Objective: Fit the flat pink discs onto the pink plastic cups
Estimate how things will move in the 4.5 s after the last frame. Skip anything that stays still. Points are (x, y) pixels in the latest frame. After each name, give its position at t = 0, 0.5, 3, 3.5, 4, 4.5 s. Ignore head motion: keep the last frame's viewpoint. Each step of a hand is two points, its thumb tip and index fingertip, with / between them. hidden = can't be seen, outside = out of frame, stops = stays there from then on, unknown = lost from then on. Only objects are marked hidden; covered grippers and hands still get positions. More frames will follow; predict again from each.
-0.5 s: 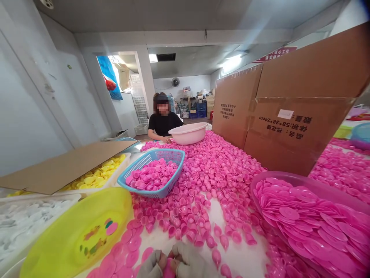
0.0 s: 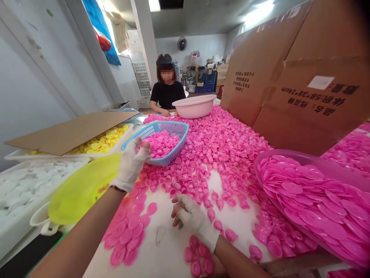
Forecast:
flat pink disc: (151, 208) (153, 207) (168, 218) hidden hidden hidden
right hand: (174, 208)/(172, 203) (172, 196)/(169, 196) (170, 217)/(163, 215) (171, 218)/(168, 215) (170, 215)/(167, 213) (182, 202)/(183, 204)

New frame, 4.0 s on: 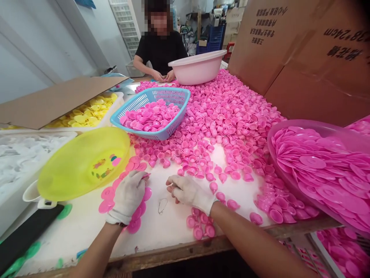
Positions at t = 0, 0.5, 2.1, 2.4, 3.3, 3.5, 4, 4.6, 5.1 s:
flat pink disc: hidden (168, 162) (172, 190) (170, 189) hidden hidden hidden hidden hidden
pink plastic cup: hidden (178, 173) (172, 185) (172, 193) hidden hidden hidden hidden hidden
flat pink disc: hidden hidden hidden hidden hidden (141, 182) (175, 187) stops
pink plastic cup: hidden hidden (169, 173) (169, 173) (171, 185) (171, 187) (178, 184) (176, 183) (175, 190)
left hand: (148, 177)/(151, 178) (170, 163)/(169, 158) (174, 183)/(170, 188) (177, 187)/(173, 187) (146, 180)/(145, 182) (143, 182)/(144, 187) (177, 184)/(172, 185) (179, 180)/(172, 185) (182, 189)/(174, 186)
right hand: (170, 189)/(166, 187) (182, 175)/(183, 178) (173, 188)/(171, 186) (172, 187)/(171, 186) (169, 182)/(168, 180) (176, 183)/(174, 189) (179, 181)/(179, 182) (175, 184)/(174, 184) (174, 184)/(174, 184)

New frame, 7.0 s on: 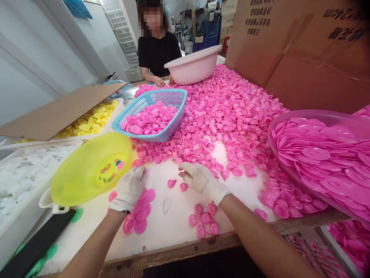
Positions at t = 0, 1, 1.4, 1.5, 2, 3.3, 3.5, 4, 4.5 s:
pink plastic cup: (172, 183) (172, 183) (172, 183) (172, 183) (172, 183) (179, 180) (176, 183) (178, 180) (178, 180)
left hand: (144, 173)/(146, 174) (186, 186)/(180, 186) (186, 187)/(182, 185) (183, 189)/(181, 187) (142, 162)/(145, 162) (174, 184)/(175, 184) (179, 182)/(176, 185) (182, 180)/(174, 184) (184, 181)/(175, 183)
right hand: (183, 173)/(180, 174) (185, 187)/(181, 185) (182, 188)/(182, 188) (180, 185)/(181, 187) (180, 182)/(181, 185) (180, 180)/(176, 178) (180, 184)/(177, 185) (180, 185)/(177, 183) (179, 181)/(177, 182)

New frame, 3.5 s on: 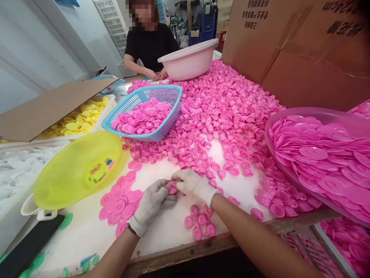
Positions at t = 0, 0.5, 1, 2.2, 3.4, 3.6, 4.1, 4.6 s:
left hand: (174, 184)/(172, 187) (177, 182)/(170, 186) (179, 183)/(171, 185) (139, 165)/(139, 165) (160, 176)/(162, 176) (163, 184)/(167, 185) (171, 182)/(164, 184) (173, 187)/(165, 184)
right hand: (176, 185)/(173, 186) (176, 186)/(173, 185) (175, 182)/(173, 184) (172, 184)/(173, 186) (177, 181)/(176, 178) (177, 181)/(176, 179) (172, 184)/(169, 181) (170, 184)/(168, 181)

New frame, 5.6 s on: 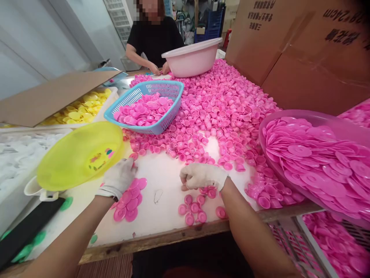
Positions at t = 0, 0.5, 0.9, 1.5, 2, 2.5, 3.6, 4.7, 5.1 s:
flat pink disc: hidden (147, 166) (172, 175) (171, 181) (171, 180) hidden hidden hidden hidden
flat pink disc: hidden hidden hidden hidden hidden (139, 173) (171, 189) (173, 185) (161, 171)
pink plastic cup: hidden hidden hidden hidden hidden hidden (172, 193) (174, 188) (160, 174)
left hand: (138, 167)/(136, 170) (143, 168)/(145, 167) (166, 176)/(165, 175) (174, 177)/(168, 178) (172, 179)/(168, 178) (140, 156)/(139, 156) (167, 188)/(169, 189) (178, 191)/(173, 187) (161, 173)/(159, 169)
right hand: (183, 190)/(184, 186) (173, 172)/(173, 176) (174, 174)/(170, 172) (172, 178)/(170, 177) (171, 173)/(170, 175) (172, 183)/(174, 184) (174, 187)/(172, 187) (173, 185)/(173, 189) (173, 178)/(175, 182)

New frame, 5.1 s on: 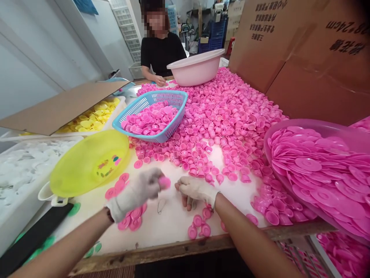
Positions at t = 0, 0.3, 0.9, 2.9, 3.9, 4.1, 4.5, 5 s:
flat pink disc: (147, 191) (147, 191) (169, 190) hidden hidden hidden hidden hidden
flat pink disc: hidden hidden hidden (138, 191) (178, 197) (178, 195) (177, 191) hidden
left hand: (165, 184)/(163, 179) (145, 177)/(147, 175) (168, 189)/(165, 186) (138, 190)/(138, 191) unknown
right hand: (177, 188)/(179, 192) (183, 206)/(183, 201) (183, 190)/(182, 191) (194, 236)/(188, 225) (180, 189)/(178, 190) (178, 189)/(176, 190) (177, 189)/(176, 189) (183, 180)/(185, 183)

